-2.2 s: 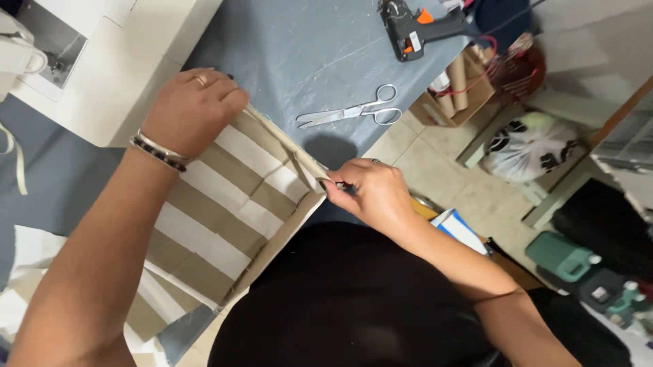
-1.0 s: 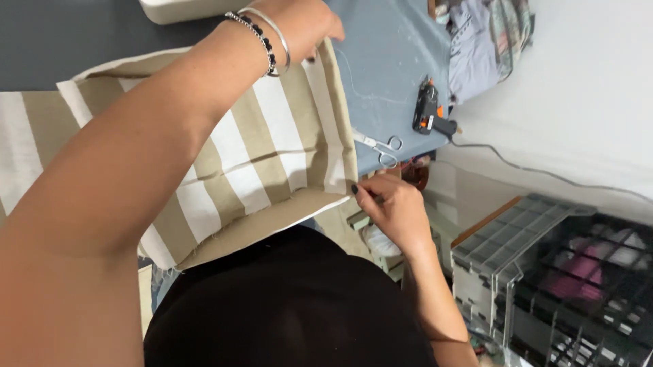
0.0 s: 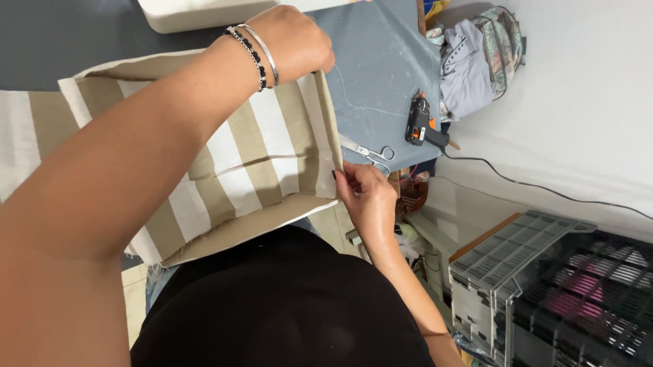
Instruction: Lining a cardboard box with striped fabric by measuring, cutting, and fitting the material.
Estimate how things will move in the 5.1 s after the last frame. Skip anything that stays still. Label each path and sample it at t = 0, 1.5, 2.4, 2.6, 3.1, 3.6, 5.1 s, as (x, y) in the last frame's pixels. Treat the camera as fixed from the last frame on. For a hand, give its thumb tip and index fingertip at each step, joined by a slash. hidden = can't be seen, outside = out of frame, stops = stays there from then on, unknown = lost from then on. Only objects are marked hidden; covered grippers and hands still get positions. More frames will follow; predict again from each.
cardboard box: (216, 158) (204, 144) (208, 143) (212, 142) (212, 139) (202, 146) (248, 138)
long beige and white striped fabric strip: (163, 214) (108, 150) (108, 159) (113, 162) (112, 161) (112, 165) (134, 149)
left hand: (277, 52)/(306, 68) (311, 160)/(288, 90) (303, 154)/(290, 105) (303, 157)/(286, 103) (307, 167)/(289, 121) (294, 178)/(294, 109) (234, 173)/(229, 116)
right hand: (339, 175)/(343, 168) (329, 129)/(328, 84) (332, 128)/(326, 86) (334, 127)/(330, 89) (331, 126)/(325, 85) (332, 130)/(326, 92) (283, 142)/(270, 74)

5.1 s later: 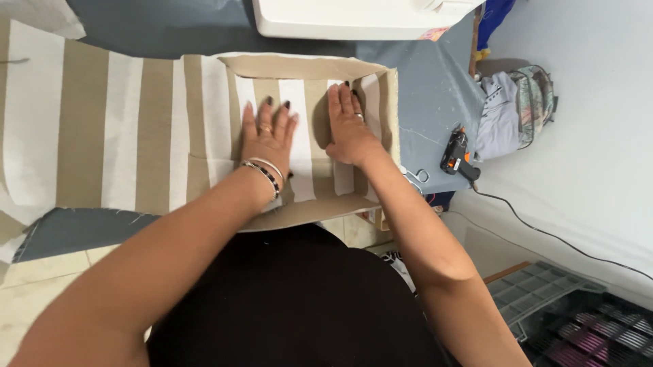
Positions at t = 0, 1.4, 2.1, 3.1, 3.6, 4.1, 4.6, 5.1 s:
long beige and white striped fabric strip: (209, 133) (175, 133) (176, 134) (169, 131) (167, 132) (181, 130) (185, 131) (191, 134)
left hand: (289, 169)/(295, 119) (246, 146)/(257, 109) (244, 160)/(234, 137) (227, 179)/(204, 165) (231, 179)/(210, 163) (230, 160)/(222, 143) (244, 160)/(246, 141) (225, 158)/(230, 131)
right hand: (334, 150)/(336, 90) (267, 124)/(255, 96) (251, 156)/(247, 102) (251, 195)/(251, 199) (251, 204)/(255, 206) (304, 194)/(299, 200) (267, 162)/(240, 133) (285, 160)/(325, 87)

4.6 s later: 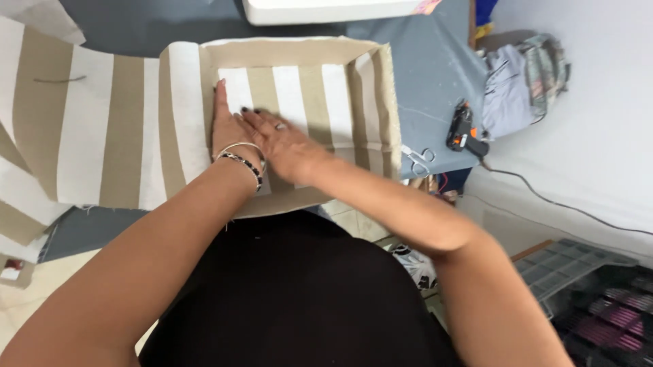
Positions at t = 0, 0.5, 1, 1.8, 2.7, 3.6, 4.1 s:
left hand: (247, 149)/(248, 131) (229, 148)/(233, 122) (233, 156)/(238, 134) (32, 275)/(25, 246) (204, 250)/(210, 243) (180, 207)/(167, 177) (82, 203)/(43, 173)
right hand: (271, 150)/(243, 124) (288, 148)/(323, 73) (301, 161)/(329, 80) (411, 251)/(407, 248) (396, 234)/(393, 227) (432, 167)/(432, 149) (425, 174)/(426, 154)

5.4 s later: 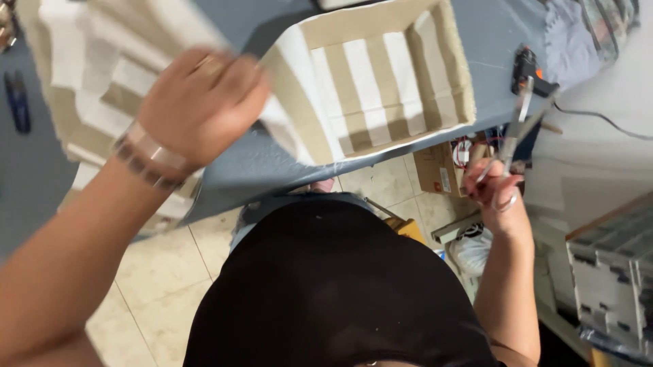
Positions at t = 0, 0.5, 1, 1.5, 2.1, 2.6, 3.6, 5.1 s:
cardboard box: (383, 84) (383, 84) (383, 84) (383, 84) (383, 84) (379, 81) (379, 78) (363, 83)
long beige and white striped fabric strip: (286, 97) (300, 96) (354, 53) (377, 47) (272, 115) (269, 99) (259, 110) (263, 110)
silver scissors: (513, 138) (443, 126) (378, 114) (368, 125) (363, 128) (359, 127) (355, 127) (321, 193)
left hand: (230, 78)/(255, 83) (182, 123)/(191, 125) (351, 6)/(355, 13) (379, 4)/(381, 23) (184, 210)/(202, 177) (320, 157)/(327, 124) (291, 169)/(291, 166) (304, 164)/(305, 163)
right hand: (521, 183)/(472, 179) (435, 165)/(437, 155) (409, 114)/(403, 127) (390, 125)/(389, 136) (386, 127)/(389, 141) (385, 144)/(383, 129) (382, 131)/(392, 128) (330, 224)/(336, 238)

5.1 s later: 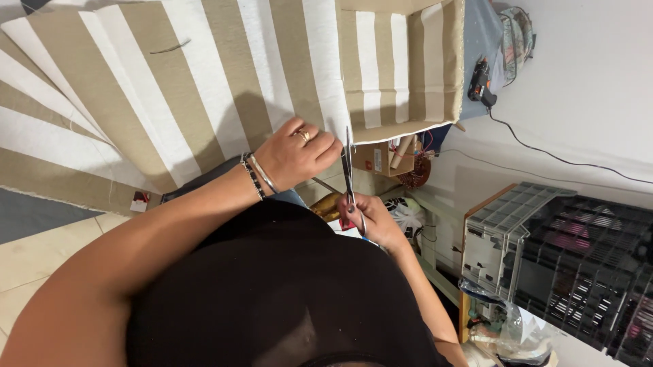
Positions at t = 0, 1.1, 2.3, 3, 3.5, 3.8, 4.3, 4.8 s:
silver scissors: (349, 175) (345, 165) (385, 185) (344, 98) (389, 151) (359, 191) (347, 171) (349, 183)
left hand: (336, 143)/(334, 141) (332, 143)/(333, 143) (331, 141)/(328, 142) (322, 138)/(333, 132) (320, 139)/(330, 134) (321, 145)/(328, 140) (319, 147)/(330, 142) (331, 134)/(333, 134)
right hand: (343, 205)/(340, 218) (339, 191)/(336, 202) (373, 215)/(372, 221) (338, 127)/(346, 129) (363, 188)/(367, 181) (358, 225)/(362, 235) (337, 200)/(339, 213) (351, 216)/(351, 229)

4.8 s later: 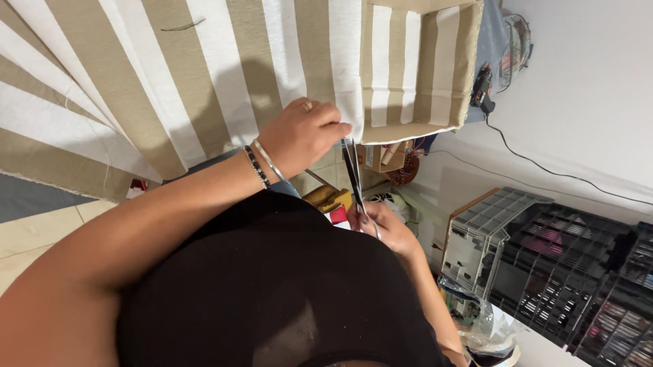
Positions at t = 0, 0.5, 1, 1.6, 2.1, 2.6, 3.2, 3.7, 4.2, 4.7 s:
silver scissors: (355, 181) (369, 187) (357, 168) (354, 162) (355, 163) (355, 160) stops
left hand: (344, 131)/(345, 130) (342, 136)/(338, 142) (332, 141)/(340, 138) (332, 141)/(345, 137) (331, 142)/(345, 136) (332, 141)/(345, 137) (330, 139)/(345, 136) stops
right hand: (357, 215)/(353, 227) (372, 227)/(365, 234) (345, 197)/(347, 204) (342, 189)/(346, 196) (343, 190)/(347, 194) (343, 191)/(347, 196) (340, 187)/(344, 193) (340, 187)/(346, 196) (338, 190)/(345, 197) (340, 184)/(346, 195)

